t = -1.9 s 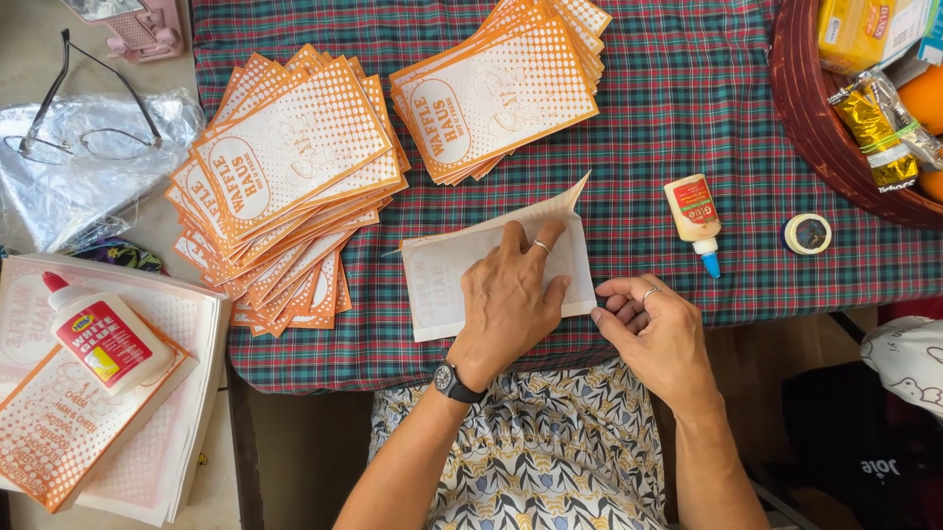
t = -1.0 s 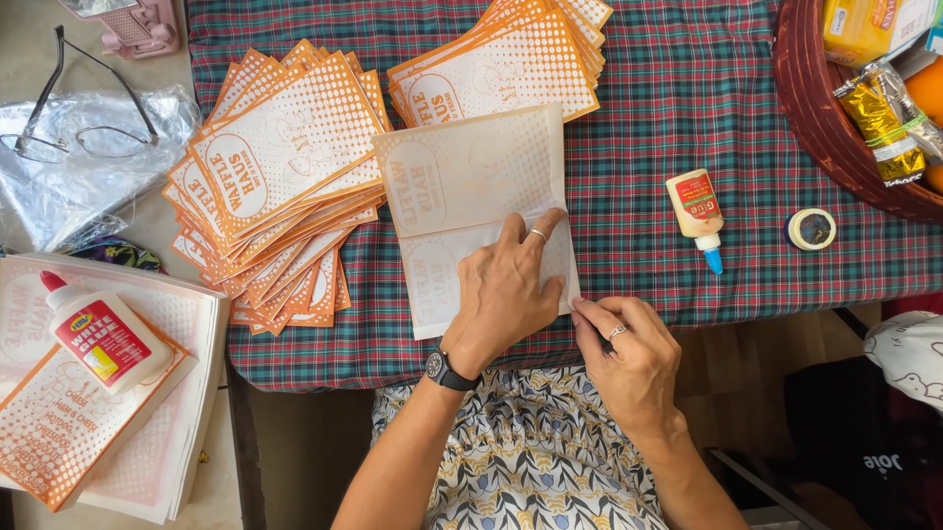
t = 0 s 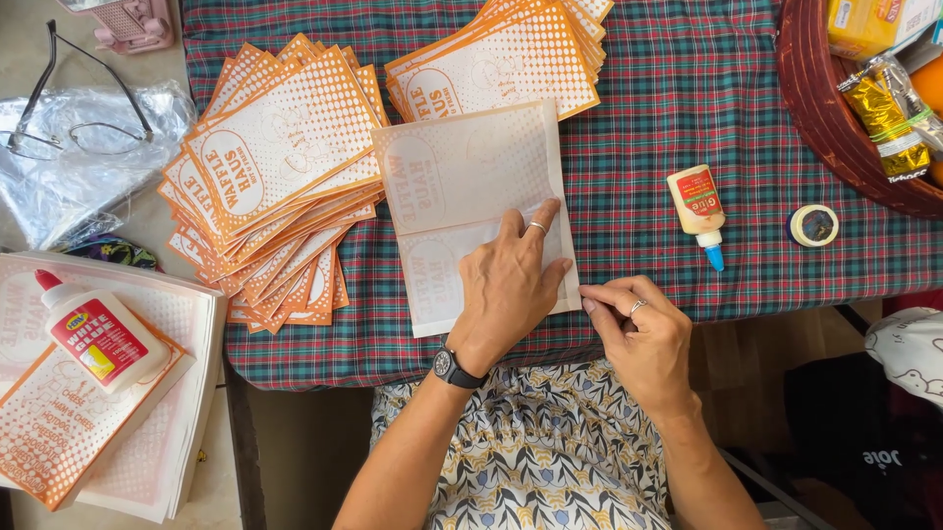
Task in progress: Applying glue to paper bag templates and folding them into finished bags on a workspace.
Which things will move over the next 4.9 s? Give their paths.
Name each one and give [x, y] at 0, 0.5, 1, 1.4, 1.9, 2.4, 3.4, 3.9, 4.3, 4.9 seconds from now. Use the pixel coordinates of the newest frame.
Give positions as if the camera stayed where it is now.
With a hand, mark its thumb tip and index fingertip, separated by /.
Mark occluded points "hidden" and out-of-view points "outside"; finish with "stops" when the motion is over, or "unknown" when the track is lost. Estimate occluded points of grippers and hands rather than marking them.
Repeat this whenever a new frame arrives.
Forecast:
left hand: [564, 262]/[550, 199] [561, 260]/[546, 194] [556, 260]/[546, 185] [559, 259]/[564, 217] [567, 244]/[562, 198] [559, 226]/[550, 188] [562, 243]/[549, 196] [554, 235]/[564, 210] [561, 227]/[564, 190] [571, 291]/[546, 194]
right hand: [593, 296]/[582, 286] [583, 299]/[578, 288] [583, 302]/[575, 281] [584, 304]/[576, 283] [583, 305]/[568, 292] [585, 308]/[570, 286] [582, 305]/[576, 291] [580, 302]/[572, 282] [578, 306]/[573, 257] [581, 302]/[576, 200]

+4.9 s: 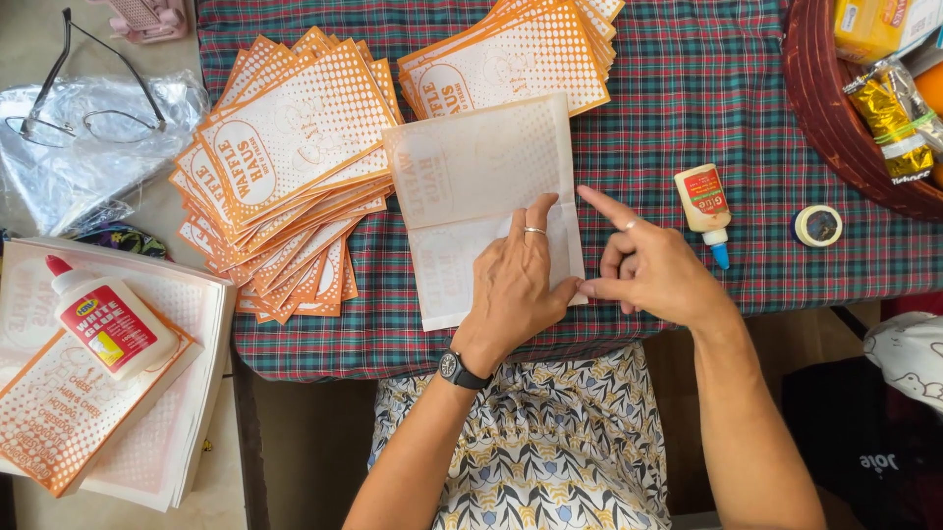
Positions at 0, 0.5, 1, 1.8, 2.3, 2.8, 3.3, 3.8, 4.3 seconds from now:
small glue bottle with blue nozzle: [706, 209] [706, 209] [696, 211] [621, 210] [631, 253] [639, 291] [692, 303] [628, 329] [593, 328]
left hand: [577, 285]/[555, 188] [573, 291]/[555, 193] [574, 285]/[557, 223] [571, 291]/[553, 212] [571, 293]/[553, 213] [563, 295]/[553, 215] [572, 296]/[556, 216] [579, 291]/[556, 217] [555, 261]/[561, 231]
right hand: [587, 296]/[584, 195] [586, 294]/[579, 241] [675, 226]/[699, 193] [611, 206]/[628, 195] [618, 250]/[630, 237] [630, 297]/[636, 278] [686, 306]/[710, 283] [611, 333]/[635, 312] [581, 333]/[600, 313]

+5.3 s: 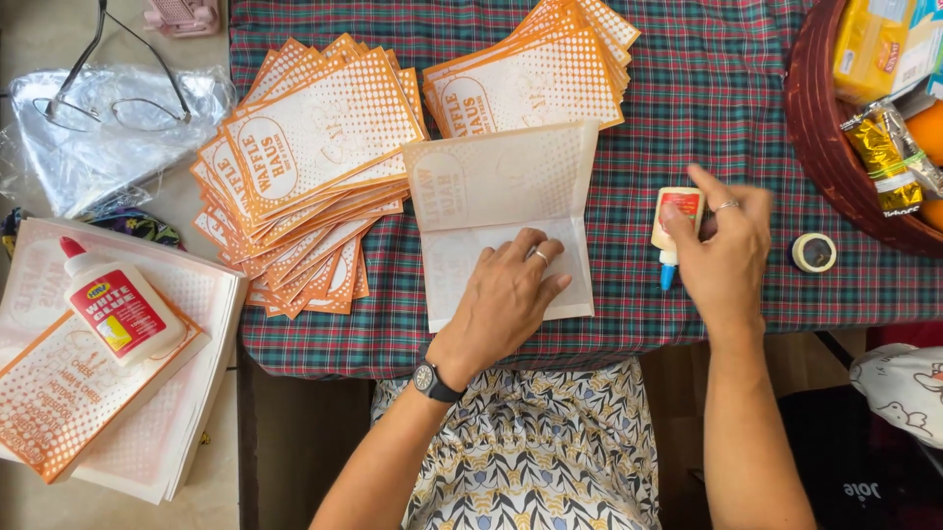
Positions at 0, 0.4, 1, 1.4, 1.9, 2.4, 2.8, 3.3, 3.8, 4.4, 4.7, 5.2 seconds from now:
orange and white Waffle Haus paper bag: [502, 224] [499, 224] [504, 228] [514, 274] stops
left hand: [565, 278]/[561, 255] [582, 288]/[559, 253] [560, 283]/[559, 250] [542, 370]/[551, 365] [461, 342]/[460, 325] [458, 334]/[474, 319] [462, 334]/[480, 316] [466, 336]/[481, 315] [446, 336]/[459, 324] [445, 332]/[458, 321] [445, 333]/[457, 324] [449, 341]/[455, 322]
right hand: [673, 207]/[699, 168] [618, 252]/[622, 248] [678, 170]/[585, 156] [667, 211]/[590, 235] [587, 330]/[590, 308] [586, 334]/[590, 297] [590, 322]/[590, 296] [593, 323]/[591, 310] [593, 312]/[584, 308] [588, 309]/[581, 307] [588, 301]/[584, 290] [589, 316]/[581, 235]

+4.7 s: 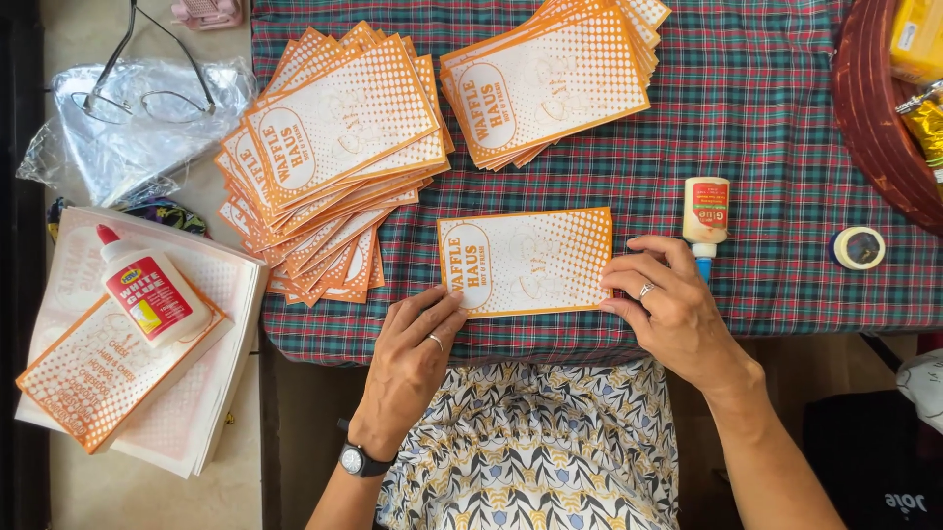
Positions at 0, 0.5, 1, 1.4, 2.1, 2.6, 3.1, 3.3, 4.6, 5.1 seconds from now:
small glue bottle with blue nozzle: [706, 219] [706, 219] [706, 219] [706, 219] [706, 219] [706, 219] [706, 219] [706, 219] [729, 202] [705, 220]
orange and white Waffle Haus paper bag: [526, 262] [524, 262] [518, 263] [526, 263] [527, 256] [519, 324] [348, 112] [357, 119] stops
orange and white Waffle Haus paper bag: [550, 87] [550, 87] [550, 87] [550, 87] [550, 87] [548, 76] [555, 232] [566, 234] [562, 185] [566, 197]
left hand: [455, 323]/[467, 314] [460, 330]/[466, 312] [585, 278]/[585, 225] [461, 276]/[470, 226] [573, 301]/[513, 213] [503, 355]/[553, 314] [464, 186]/[432, 134] [540, 267]/[548, 228] [607, 246]/[593, 182] [620, 264]/[596, 182]
right hand: [604, 293]/[600, 282] [605, 309]/[598, 224] [608, 305]/[596, 221] [609, 307]/[599, 218] [548, 273]/[580, 194] [602, 139]/[583, 82] [574, 294]/[566, 250] [699, 261]/[677, 233] [701, 197]/[734, 179] [689, 221]/[713, 208]

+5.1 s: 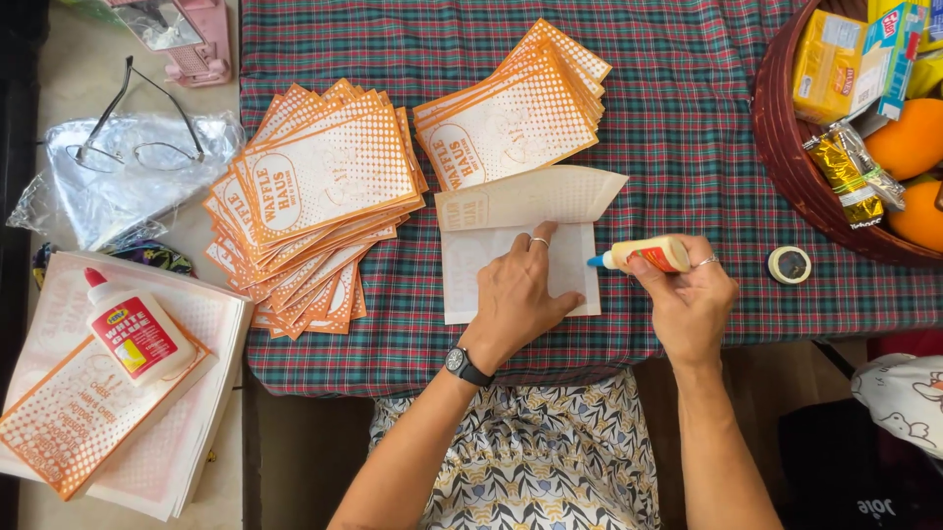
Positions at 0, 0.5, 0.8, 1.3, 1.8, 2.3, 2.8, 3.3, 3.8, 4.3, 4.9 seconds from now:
small glue bottle with blue nozzle: [644, 256] [646, 260] [669, 303] [658, 325] [632, 323] [508, 324] [682, 284] [680, 274] stops
orange and white Waffle Haus paper bag: [522, 240] [520, 230] [519, 233] [518, 228] [516, 225] [519, 246] [521, 270] [516, 278] stops
left hand: [575, 298]/[548, 225] [574, 307]/[548, 225] [577, 309]/[550, 225] [588, 302]/[549, 223] [570, 277]/[548, 225] [556, 235]/[553, 238] [561, 356]/[554, 355] [461, 337]/[468, 331] [449, 335]/[463, 325] [454, 331]/[465, 326] [461, 327]/[461, 318]
right hand: [631, 257]/[651, 245] [635, 260]/[652, 251] [662, 303]/[681, 289] [652, 331]/[676, 318] [619, 322]/[638, 311] [502, 329]/[512, 314] [696, 272]/[723, 262] [594, 312]/[589, 313] [582, 316]/[577, 318] [585, 310]/[581, 315] [591, 317]/[579, 238]

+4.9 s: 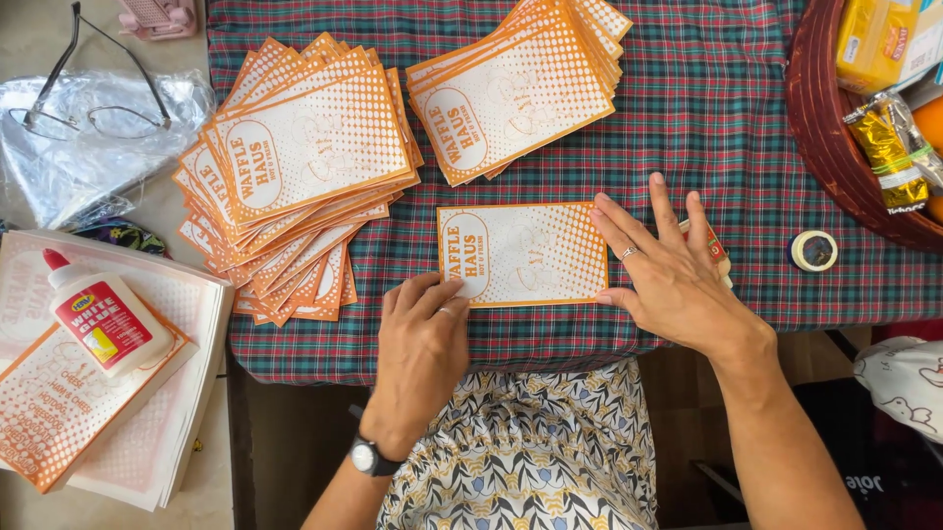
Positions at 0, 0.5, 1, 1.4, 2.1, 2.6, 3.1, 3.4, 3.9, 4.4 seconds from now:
small glue bottle with blue nozzle: [713, 250] [713, 250] [713, 250] [713, 250] [705, 256] [629, 316] [645, 290] [660, 238] [629, 218] [654, 291]
orange and white Waffle Haus paper bag: [523, 255] [521, 256] [517, 259] [454, 271] [332, 130] stops
orange and white Waffle Haus paper bag: [516, 105] [516, 105] [516, 105] [521, 159] [518, 276] [520, 286] [512, 278] [491, 237] stops
left hand: [465, 305]/[465, 296] [504, 263]/[515, 212] [592, 363]/[529, 237] [373, 273]/[415, 227] [513, 305]/[501, 259] [505, 262]/[497, 253] [534, 305]/[543, 284] [562, 270]/[535, 210] [573, 293]/[536, 208] [573, 292]/[534, 207]
right hand: [602, 296]/[594, 211] [602, 303]/[593, 211] [576, 184]/[572, 155] [583, 188]/[548, 166] [688, 257]/[716, 221] [619, 306]/[607, 273] [647, 275]/[642, 250] [654, 233]/[681, 212] [621, 214]/[643, 198] [640, 287]/[661, 274]

